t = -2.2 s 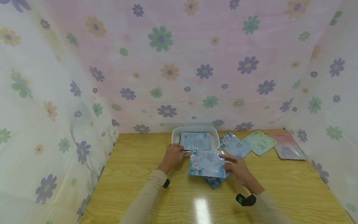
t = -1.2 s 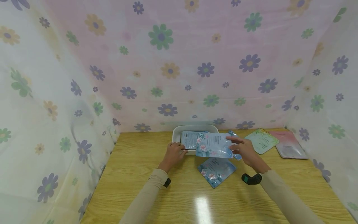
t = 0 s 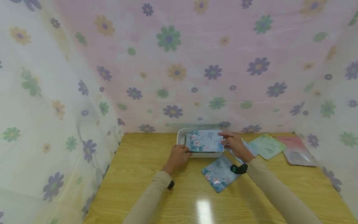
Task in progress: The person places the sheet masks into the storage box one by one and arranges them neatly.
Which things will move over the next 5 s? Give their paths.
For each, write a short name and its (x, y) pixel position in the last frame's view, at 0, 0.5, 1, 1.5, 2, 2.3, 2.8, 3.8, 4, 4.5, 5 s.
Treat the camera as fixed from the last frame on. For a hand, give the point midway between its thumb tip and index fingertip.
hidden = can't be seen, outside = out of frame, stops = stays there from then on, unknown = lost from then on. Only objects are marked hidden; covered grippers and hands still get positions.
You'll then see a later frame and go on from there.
right hand: (224, 137) (221, 135) (218, 136) (218, 140) (217, 140) (216, 140) (218, 143) (231, 157) (232, 160) (232, 164) (233, 169)

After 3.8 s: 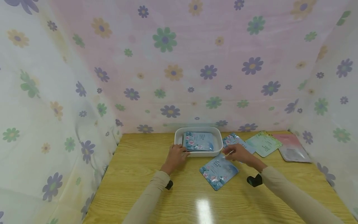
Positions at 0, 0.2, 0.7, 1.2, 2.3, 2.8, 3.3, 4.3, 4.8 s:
blue floral sheet mask packet: (219, 172) (219, 172) (219, 172) (217, 172) (221, 174) (224, 172) (227, 168) (227, 156) (224, 149)
right hand: (227, 155) (229, 158) (229, 162) (230, 167) (235, 167) (240, 166) (242, 162) (243, 150) (239, 144)

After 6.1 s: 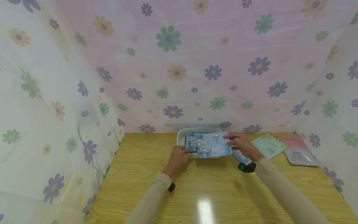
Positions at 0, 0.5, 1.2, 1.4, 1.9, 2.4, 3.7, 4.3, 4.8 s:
blue floral sheet mask packet: (214, 145) (209, 143) (205, 141) (204, 141) stops
right hand: (229, 140) (225, 138) (221, 137) (220, 137) (217, 138) (215, 141) (212, 140) (220, 139) (228, 140)

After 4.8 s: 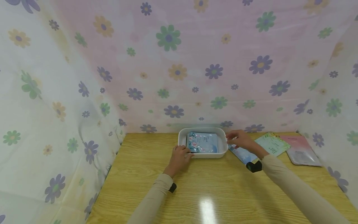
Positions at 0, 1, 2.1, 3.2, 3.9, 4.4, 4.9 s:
right hand: (230, 140) (248, 145) (260, 154) (258, 156) (256, 153) (260, 155) (266, 152)

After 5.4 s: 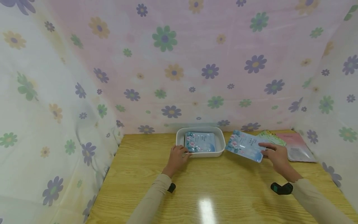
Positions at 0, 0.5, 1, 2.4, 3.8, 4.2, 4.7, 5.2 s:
blue floral sheet mask packet: (246, 146) (241, 142) (233, 141) (211, 138) (201, 142) stops
right hand: (265, 147) (260, 142) (252, 139) (228, 135) (218, 141) (217, 141) (218, 141) (230, 141)

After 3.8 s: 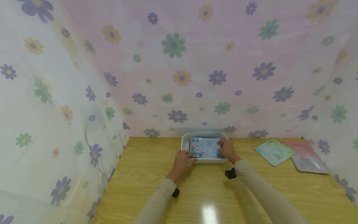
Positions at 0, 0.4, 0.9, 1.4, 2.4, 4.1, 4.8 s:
right hand: (224, 147) (223, 147) (225, 147) (236, 148) (263, 143) unknown

